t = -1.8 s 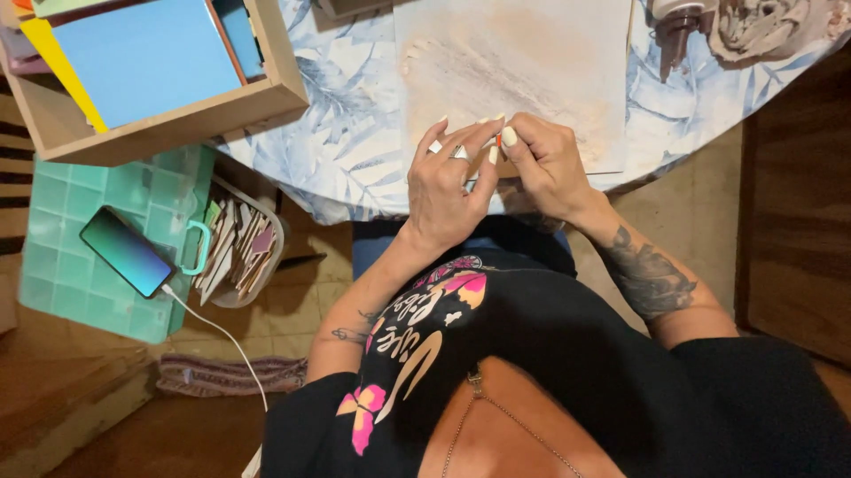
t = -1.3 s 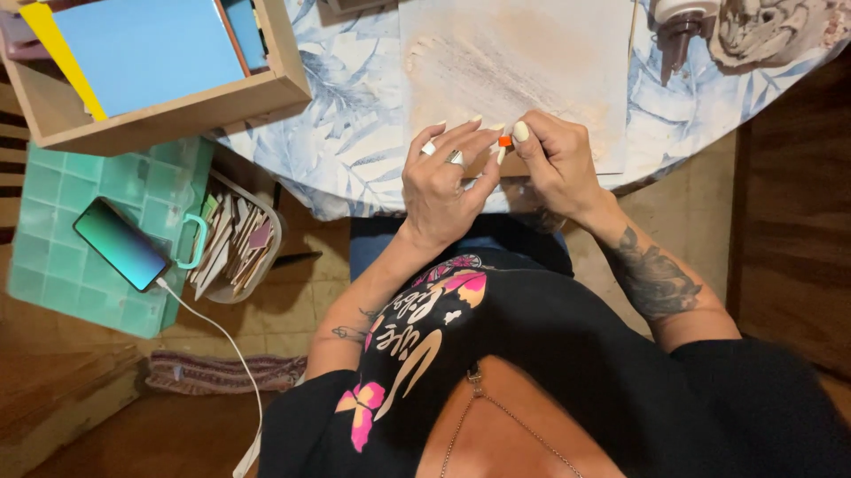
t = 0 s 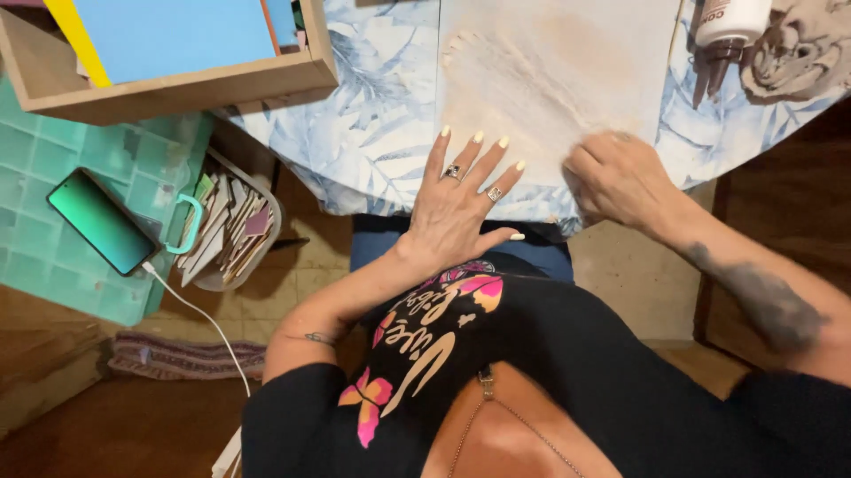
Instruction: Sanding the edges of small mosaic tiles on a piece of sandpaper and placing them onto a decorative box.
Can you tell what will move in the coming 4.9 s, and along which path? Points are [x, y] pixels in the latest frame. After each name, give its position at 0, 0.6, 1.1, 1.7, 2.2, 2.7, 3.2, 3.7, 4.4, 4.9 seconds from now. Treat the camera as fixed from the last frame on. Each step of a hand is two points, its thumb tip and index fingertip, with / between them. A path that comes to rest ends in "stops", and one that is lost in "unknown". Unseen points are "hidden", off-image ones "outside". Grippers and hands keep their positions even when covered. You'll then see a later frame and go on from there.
left hand: [520, 234]/[520, 168] [528, 221]/[524, 166] [531, 166]/[551, 144] [538, 163]/[545, 148] [516, 229]/[520, 173] [518, 234]/[519, 169] [513, 229]/[517, 166] [512, 230]/[517, 168] [529, 165]/[550, 125] [537, 159]/[543, 142]
right hand: [582, 162]/[586, 173] [612, 170]/[619, 174] [564, 140]/[555, 160] [544, 147]/[548, 166] [519, 112]/[533, 125] [589, 162]/[601, 177] [553, 161]/[556, 150] [471, 93]/[482, 91] [556, 144]/[555, 165] [554, 138]/[555, 167]

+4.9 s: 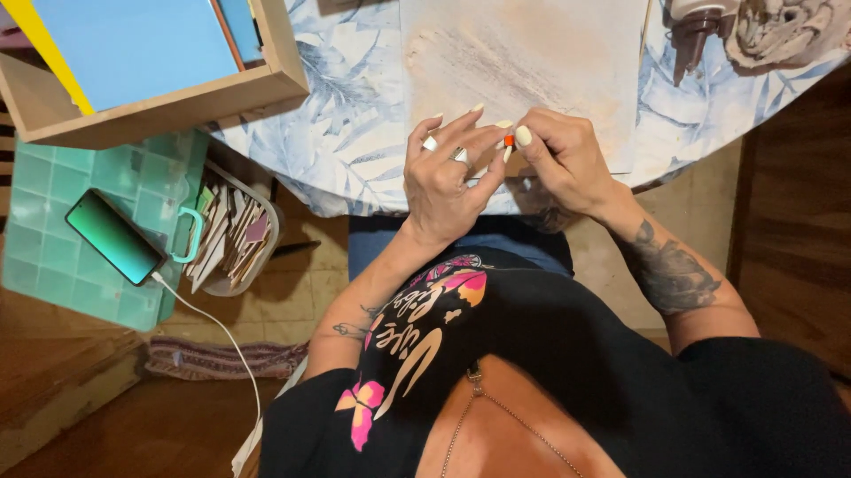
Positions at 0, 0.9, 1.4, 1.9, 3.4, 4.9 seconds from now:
left hand: [504, 151]/[506, 133] [498, 223]/[495, 163] [497, 229]/[495, 162] [493, 229]/[495, 161] [490, 225]/[499, 160] [481, 150]/[490, 118]
right hand: [517, 129]/[524, 157] [441, 69]/[460, 80] [530, 132]/[543, 144] [563, 151]/[579, 165] [529, 144]/[541, 144] [510, 121]/[508, 157]

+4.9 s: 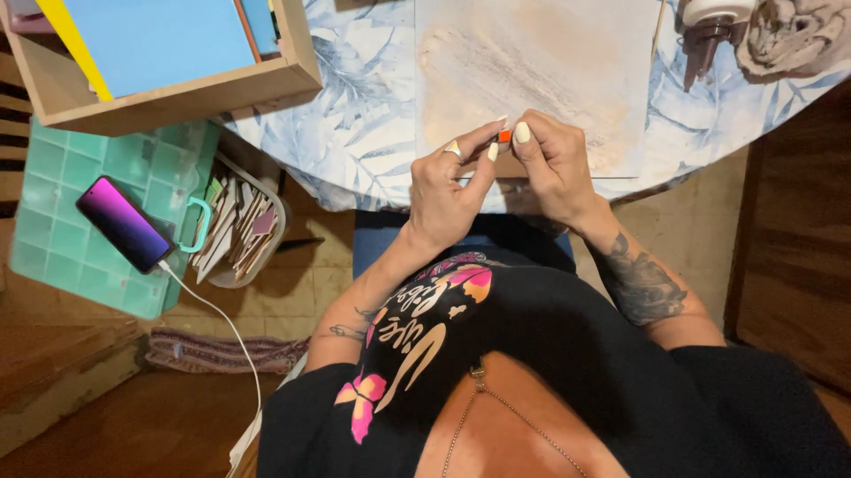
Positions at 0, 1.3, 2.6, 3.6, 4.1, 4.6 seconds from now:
small orange mosaic tile: [504, 137] outside outside outside outside outside
left hand: [488, 150]/[498, 118] [476, 48]/outside [478, 58]/[490, 2] [477, 61]/[490, 7] [477, 62]/[488, 10] [473, 48]/[479, 4]
right hand: [518, 122]/[514, 158] outside outside outside outside outside

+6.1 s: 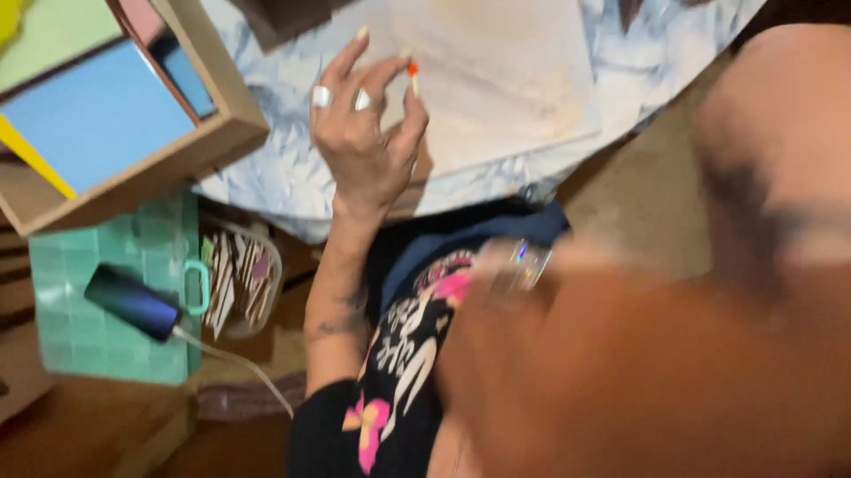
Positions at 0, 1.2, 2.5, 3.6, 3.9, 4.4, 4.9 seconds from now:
small orange mosaic tile: [412, 68] hidden hidden [449, 137] hidden hidden hidden
left hand: [406, 83]/[406, 69] [470, 203]/[461, 153] [479, 217]/[462, 152] [445, 151]/[444, 133] [465, 170]/[454, 137] [482, 212]/[459, 150] [481, 215]/[458, 149]
right hand: [635, 286]/[646, 250] [516, 137]/[526, 135] [549, 132]/[552, 130] [452, 127]/[472, 156] [470, 133]/[490, 141] [360, 57]/[383, 59] [454, 95]/[471, 102]

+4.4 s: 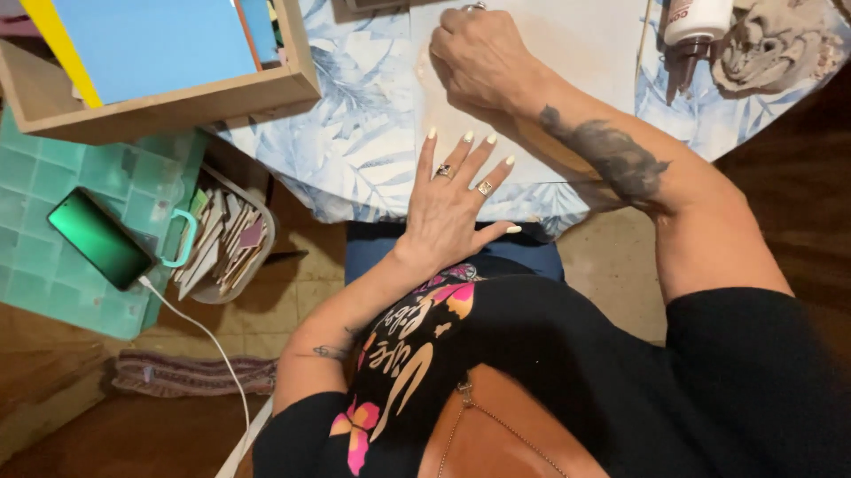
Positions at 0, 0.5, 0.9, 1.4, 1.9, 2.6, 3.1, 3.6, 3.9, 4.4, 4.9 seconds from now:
left hand: [513, 226]/[509, 162] [511, 229]/[509, 160] [512, 230]/[508, 160] [510, 226]/[507, 159] [516, 167]/[509, 126] [505, 151]/[506, 134] [505, 154]/[507, 137] [507, 202]/[505, 159] [505, 214]/[504, 158] [523, 186]/[515, 140] [518, 160]/[522, 138]
right hand: [435, 48]/[455, 56] [514, 109]/[527, 120] [544, 149]/[554, 147] [475, 91]/[485, 89] [530, 126]/[527, 154] [521, 136]/[524, 176] [514, 133]/[514, 167] [569, 152]/[577, 159] [447, 44]/[461, 56] [569, 155]/[573, 160] [530, 144]/[529, 182]

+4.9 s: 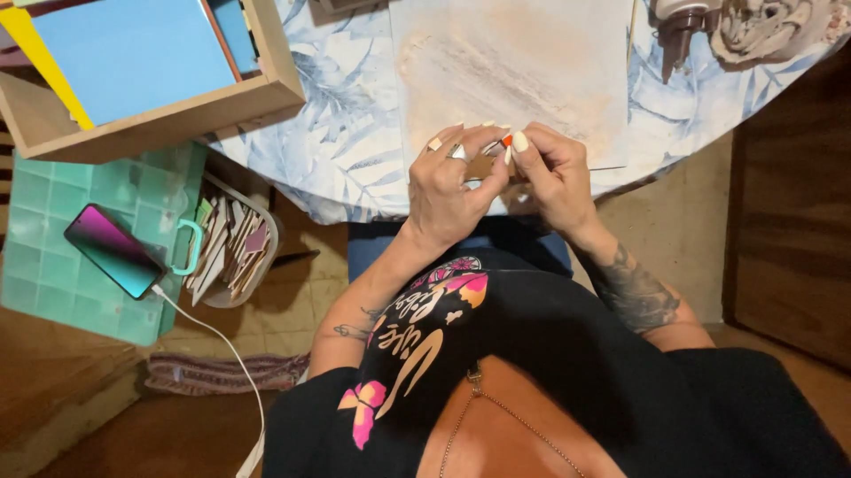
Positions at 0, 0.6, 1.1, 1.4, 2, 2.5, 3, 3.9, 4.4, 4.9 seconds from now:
small orange mosaic tile: [507, 139] [500, 147] hidden hidden hidden [507, 116] [499, 67] outside outside outside
left hand: [504, 155]/[506, 133] [498, 161]/[499, 136] [499, 205]/[497, 154] [496, 204]/[492, 152] [502, 213]/[493, 150] [488, 146]/[490, 96] [483, 82]/[498, 44] [476, 53]/outside [462, 58]/outside [461, 56]/[480, 1]
right hand: [513, 139]/[516, 177] [505, 137]/[514, 168] [491, 103]/[509, 115] [462, 84]/[481, 91] [446, 63]/[470, 75] [513, 109]/[506, 131] [513, 57]/[505, 92] outside outside outside

